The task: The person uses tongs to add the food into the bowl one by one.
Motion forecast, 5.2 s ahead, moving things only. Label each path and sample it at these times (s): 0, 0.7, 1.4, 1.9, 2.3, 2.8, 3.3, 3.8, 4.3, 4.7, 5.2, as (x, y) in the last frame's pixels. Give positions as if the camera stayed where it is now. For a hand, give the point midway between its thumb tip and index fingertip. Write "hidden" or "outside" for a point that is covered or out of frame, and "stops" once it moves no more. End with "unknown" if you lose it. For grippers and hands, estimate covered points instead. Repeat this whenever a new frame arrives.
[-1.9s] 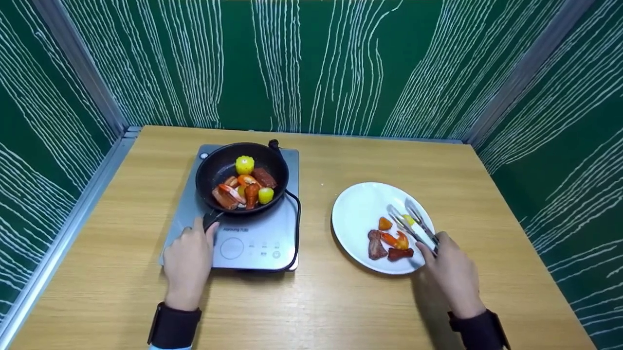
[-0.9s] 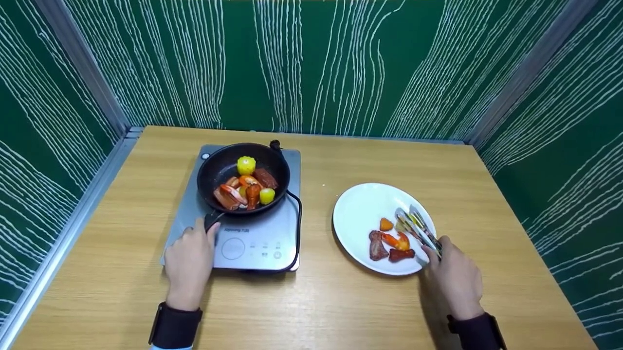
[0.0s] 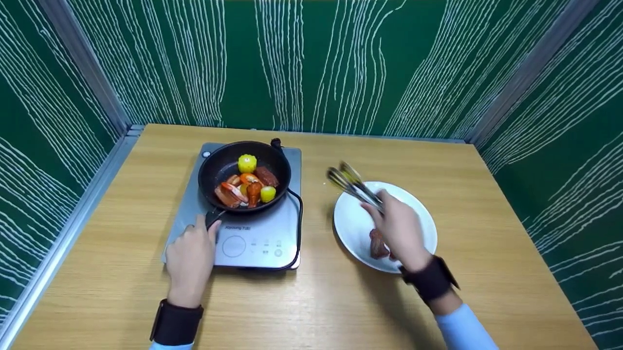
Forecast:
metal tongs: (355, 188) (274, 173) (278, 178) (279, 180) (292, 190) (359, 218) (402, 230) (401, 233) (403, 234) (394, 225) (342, 190)
yellow food cube: (342, 175) (261, 166) (268, 179) stops
orange carrot chunk: (387, 223) (387, 223) (387, 223) (387, 223) (387, 223) (387, 223) (387, 223) (387, 222) (389, 220) (380, 210) (328, 178)
right hand: (380, 203) (303, 185) (305, 187) (307, 192) (322, 203) (384, 231) (427, 248) (426, 250) (426, 249) (419, 240) (369, 207)

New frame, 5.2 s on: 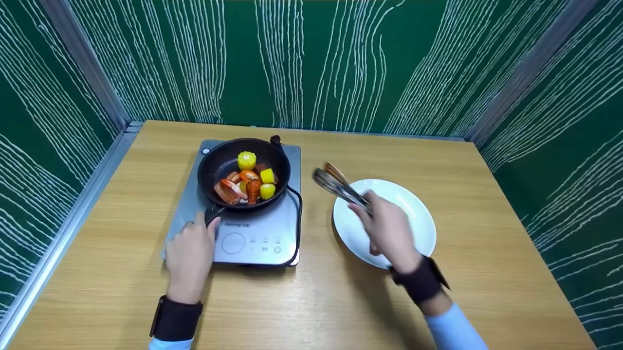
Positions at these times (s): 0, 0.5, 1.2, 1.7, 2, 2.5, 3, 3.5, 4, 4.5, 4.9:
metal tongs: (342, 188) (274, 174) (257, 181) (258, 182) (260, 185) (293, 201) (370, 243) (392, 256) (391, 255) (388, 253) (387, 248)
orange carrot chunk: (327, 175) (259, 166) (236, 177) stops
brown meat slice: (375, 248) (375, 248) (375, 248) (375, 248) (375, 248) (375, 248) (375, 248) (375, 248) (380, 241) (375, 236) (371, 232)
right hand: (368, 205) (302, 187) (286, 189) (287, 192) (290, 195) (322, 214) (396, 256) (419, 275) (417, 275) (416, 270) (414, 263)

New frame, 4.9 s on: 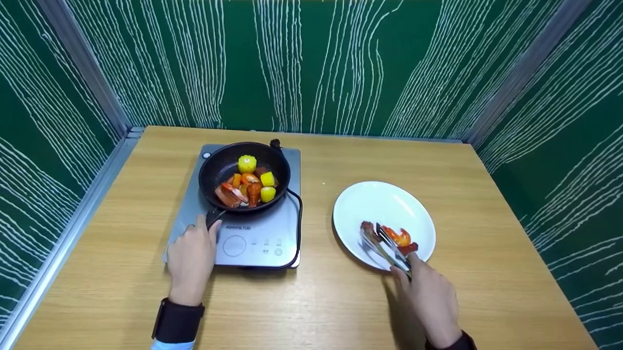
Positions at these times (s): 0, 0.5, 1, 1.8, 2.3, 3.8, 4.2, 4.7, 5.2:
metal tongs: (386, 249) (380, 234) (342, 189) (260, 194) (259, 198) (382, 228) (415, 244) stops
brown meat slice: (370, 232) (363, 220) (324, 176) (237, 182) (237, 188) stops
right hand: (414, 263) (406, 248) (369, 208) (285, 205) (288, 207) (406, 244) (441, 261) stops

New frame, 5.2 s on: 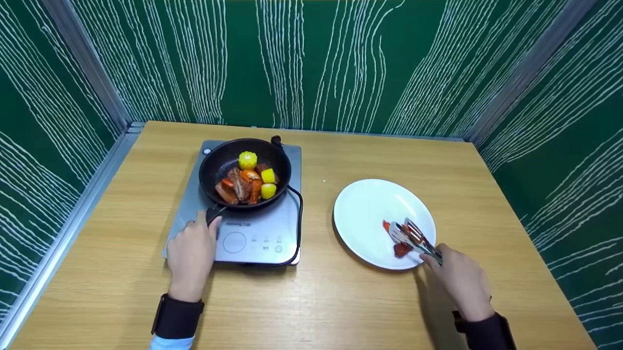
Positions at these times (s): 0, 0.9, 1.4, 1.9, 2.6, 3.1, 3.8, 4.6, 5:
metal tongs: (416, 241) (401, 224) (336, 184) (275, 169) (272, 174) (277, 180) (362, 227) (410, 253) (407, 248)
orange shrimp: (401, 231) (384, 212) (315, 174) (257, 161) (253, 170) stops
dark red chicken drumstick: (402, 250) (402, 250) (402, 250) (402, 250) (402, 250) (402, 250) (402, 250) (402, 238) (393, 234)
right hand: (441, 257) (423, 241) (360, 200) (302, 183) (299, 185) (304, 192) (387, 243) (436, 274) (433, 270)

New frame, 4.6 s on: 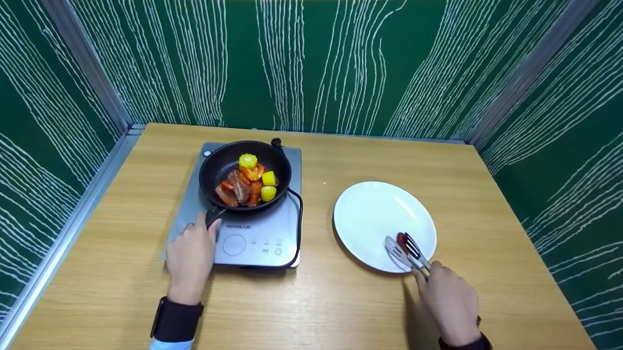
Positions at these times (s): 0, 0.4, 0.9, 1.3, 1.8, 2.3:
metal tongs: (411, 256) (408, 251) (400, 249) (389, 234) (329, 202) (279, 195)
dark red chicken drumstick: (402, 241) (394, 236) (385, 232) (372, 217) (310, 186) (261, 186)
right hand: (437, 278) (434, 273) (427, 268) (412, 254) (355, 219) (310, 211)

